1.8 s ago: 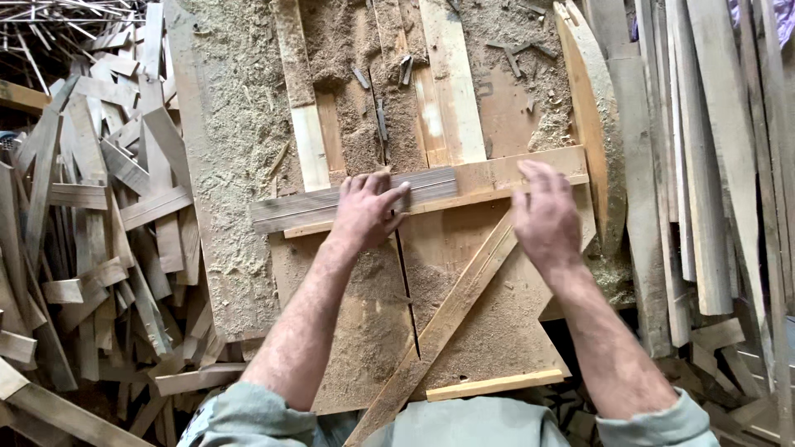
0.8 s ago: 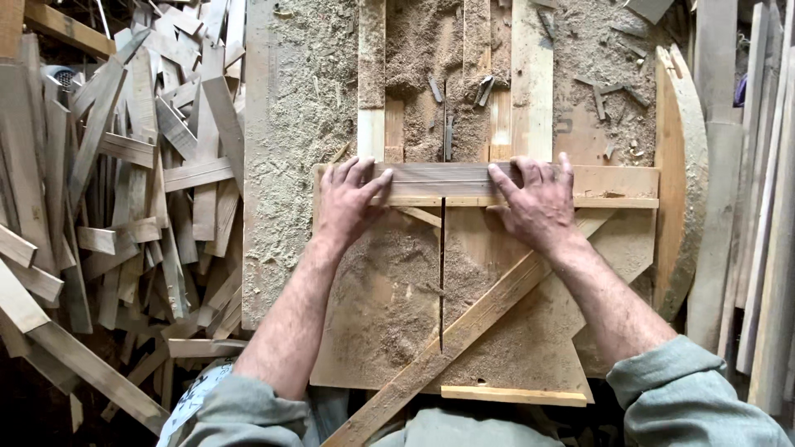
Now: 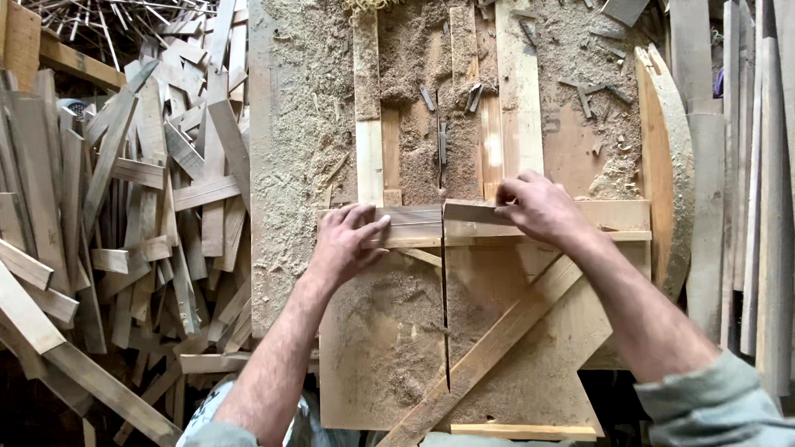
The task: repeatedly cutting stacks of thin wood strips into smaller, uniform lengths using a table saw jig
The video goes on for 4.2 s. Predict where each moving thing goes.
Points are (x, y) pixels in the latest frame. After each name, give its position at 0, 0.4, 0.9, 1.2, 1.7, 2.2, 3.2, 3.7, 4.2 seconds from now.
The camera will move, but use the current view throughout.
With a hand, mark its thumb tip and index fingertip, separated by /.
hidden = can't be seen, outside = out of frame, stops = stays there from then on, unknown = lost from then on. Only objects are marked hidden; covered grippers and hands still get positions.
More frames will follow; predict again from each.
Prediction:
wooden crosscut sled jig: (472, 304) (472, 304) (472, 304) (470, 302) (473, 243) (475, 234) (474, 315) stops
short stack of grey wood strips: (388, 223) (457, 218) (489, 216) (483, 215) (483, 153) (487, 138) (399, 358) outside hidden
cut block of wood strips: (491, 214) (419, 363) (419, 363) (419, 363) (419, 363) (419, 363) (394, 354) outside hidden
left hand: (378, 253)/(387, 220) (447, 241)/(451, 223) (474, 241)/(480, 222) (388, 248)/(381, 228) (379, 189)/(377, 177) (383, 176)/(380, 170) (408, 367)/(397, 371) outside (296, 437)/(302, 427)
right hand: (500, 216)/(503, 203) (477, 344)/(478, 329) (492, 249)/(492, 211) (493, 238)/(486, 202) (496, 180)/(487, 144) (493, 167)/(486, 133) (420, 384)/(416, 362) outside (519, 443)/(514, 412)

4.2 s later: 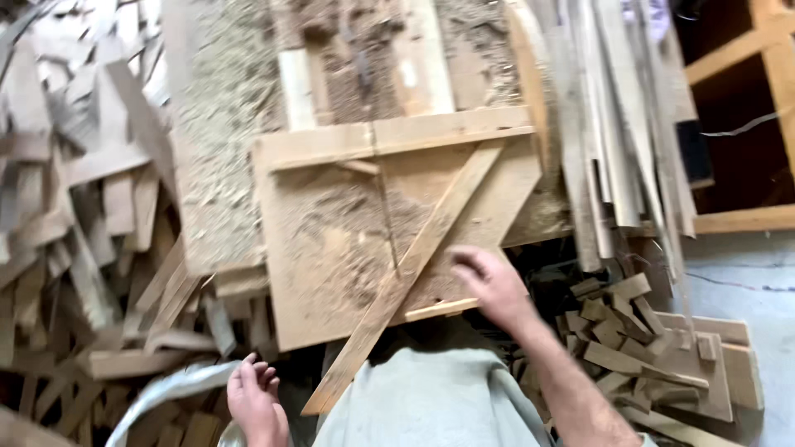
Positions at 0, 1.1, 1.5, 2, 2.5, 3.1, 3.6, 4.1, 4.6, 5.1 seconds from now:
wooden crosscut sled jig: (404, 223) (404, 223) (404, 223) (404, 223) (404, 223) (404, 223) (400, 189) (394, 139) (402, 207) (402, 207)
medium stack of wood strips with a dark end: hidden (568, 154) (534, 163) (388, 192) (228, 148) (238, 147) (234, 126) (227, 72) (246, 150) (314, 147)
left hand: (247, 366)/(252, 358) (516, 198)/(514, 193) (495, 200)/(490, 195) (387, 230)/(383, 167) (249, 169)/(253, 127) (329, 174)/(332, 129) (326, 161)/(333, 116) (315, 106)/(324, 69) (345, 168)/(346, 139) (412, 154)/(411, 135)
right hand: (455, 272)/(447, 254) (584, 271)/(568, 270) (596, 179)/(573, 188) (510, 143)/(517, 140) (366, 141)/(372, 142) (368, 147)/(374, 149) (427, 143)/(427, 131) (416, 87)/(418, 77) (459, 158)/(448, 152) (489, 164)/(481, 156)

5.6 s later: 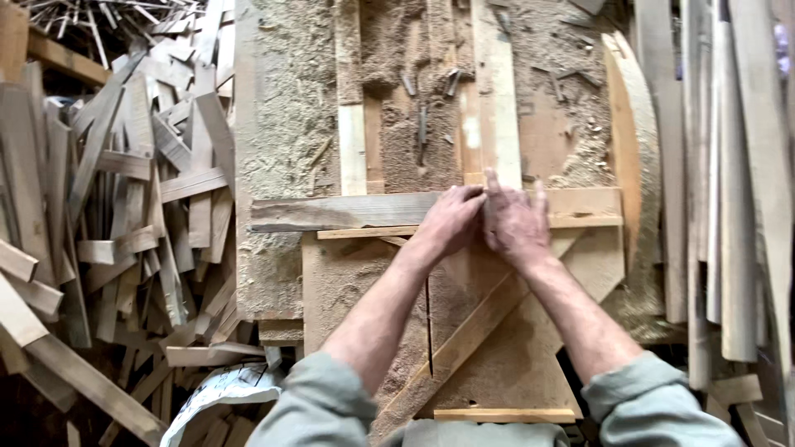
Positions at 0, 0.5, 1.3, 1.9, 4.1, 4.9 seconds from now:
wooden crosscut sled jig: (455, 293) (455, 256) (459, 283) (455, 298) stops
medium stack of wood strips with a dark end: (391, 209) (387, 170) (340, 201) (382, 274) hidden hidden
cut block of wood strips: hidden hidden (471, 194) (454, 336) outside hidden
long tapered stack of wood strips: (764, 112) hidden hidden hidden hidden outside
left hand: (470, 226)/(481, 199) (370, 203)/(374, 165) (361, 220)/(366, 182) (388, 288)/(403, 278) outside (336, 399)/(345, 384)
right hand: (483, 230)/(484, 179) (478, 189)/(470, 153) (488, 190)/(490, 171) (482, 305)/(460, 289) (548, 332)/(525, 308) outside

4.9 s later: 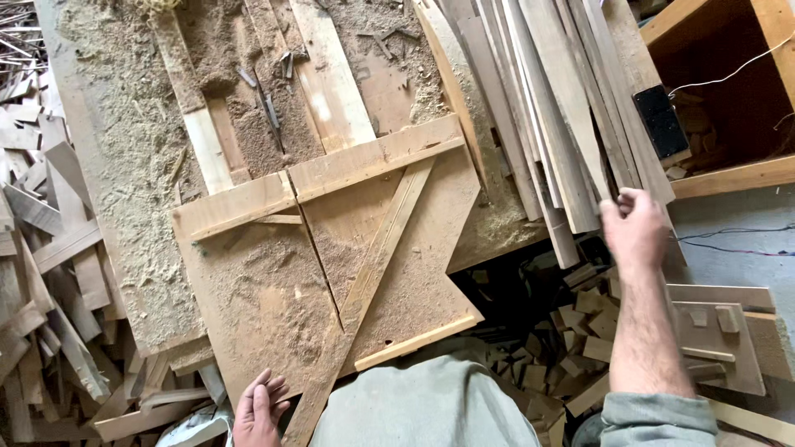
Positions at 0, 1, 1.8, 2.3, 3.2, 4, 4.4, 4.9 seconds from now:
wooden crosscut sled jig: (338, 255) (338, 255) (338, 255) (338, 255) (338, 255) (338, 255) (338, 255) (340, 228)
long tapered stack of wood strips: (569, 87) outside (185, 333) (118, 325) (53, 259) (73, 254) (61, 247) (63, 220)
left hand: (259, 388)/(268, 372) (352, 218)/(317, 181) (269, 333)/(247, 263) (178, 344)/(161, 281) (127, 269)/(113, 228) (132, 267)/(121, 229) (260, 236)/(251, 186) (260, 213)/(252, 168)
right hand: (607, 206)/(624, 193) (412, 258)/(386, 212) (442, 181)/(462, 182) (388, 185)/(375, 169) (297, 212)/(287, 192) (300, 215)/(289, 191) (300, 213)/(287, 191) (355, 168)/(352, 158)

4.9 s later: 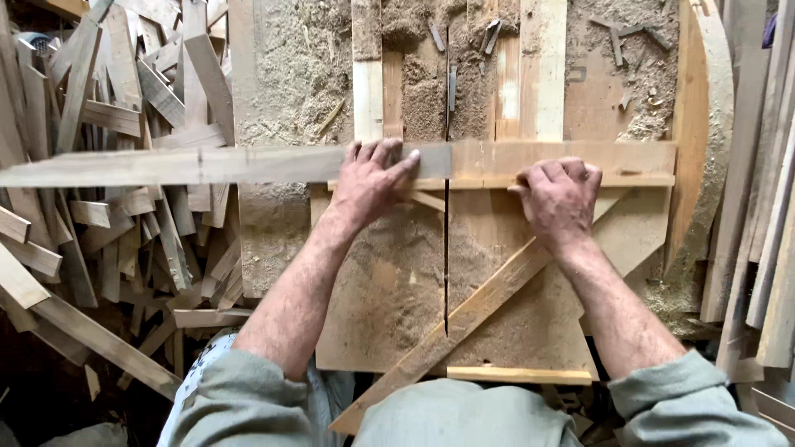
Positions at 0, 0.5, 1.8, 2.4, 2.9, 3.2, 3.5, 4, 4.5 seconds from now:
wooden crosscut sled jig: (477, 251) (481, 183) (478, 272) (478, 272) (478, 272) (478, 225) (480, 180) (478, 276) (478, 276)
long tapered stack of wood strips: (224, 165) (224, 92) (224, 189) (313, 182) (306, 184) (287, 133) (284, 85) (233, 187) (319, 183)
cut block of wood strips: hidden hidden hidden hidden hidden hidden hidden (500, 207) (426, 332)
left hand: (403, 210)/(417, 162) (401, 137)/(419, 87) (417, 218)/(425, 186) (523, 206)/(525, 186) (419, 222)/(421, 173) (385, 171)/(399, 130) (386, 123)/(397, 89) (387, 210)/(398, 186) (489, 204)/(493, 187)
right hand: (520, 192)/(524, 181) (525, 115)/(531, 105) (508, 195)/(508, 173) (607, 232)/(622, 203) (510, 208)/(508, 162) (510, 159)/(505, 115) (516, 111)/(510, 68) (508, 213)/(510, 200) (537, 296)/(535, 279)

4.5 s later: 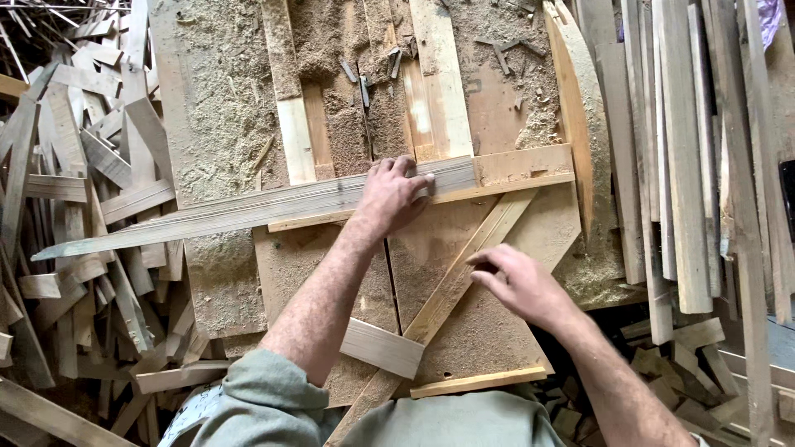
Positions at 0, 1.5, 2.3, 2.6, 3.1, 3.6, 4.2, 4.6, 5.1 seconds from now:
wooden crosscut sled jig: (420, 271) (415, 247) (419, 273) (419, 273) (413, 224) (411, 215) (419, 276) stops
long tapered stack of wood strips: (258, 210) (210, 194) (310, 206) (315, 204) (306, 156) (252, 156) (281, 214) (348, 202) (363, 198)
cut block of wood strips: hidden (425, 159) (395, 339) stops
cut block of wood strips: hidden hidden hidden hidden hidden (418, 123) (405, 324) stops
left hand: (424, 206)/(425, 190) (321, 207)/(326, 169) (429, 201)/(429, 190) (412, 215)/(411, 188) (322, 188)/(326, 149) (321, 176)/(326, 143) (331, 201)/(339, 185) (412, 198)/(416, 183) (397, 219)/(391, 189)
right hand: (472, 279)/(470, 264) (430, 157)/(429, 132) (473, 252)/(476, 236) (437, 211)/(426, 171) (435, 159)/(419, 123) (424, 141)/(414, 108) (432, 302)/(430, 287) (479, 292)/(476, 277) (434, 212)/(422, 172)

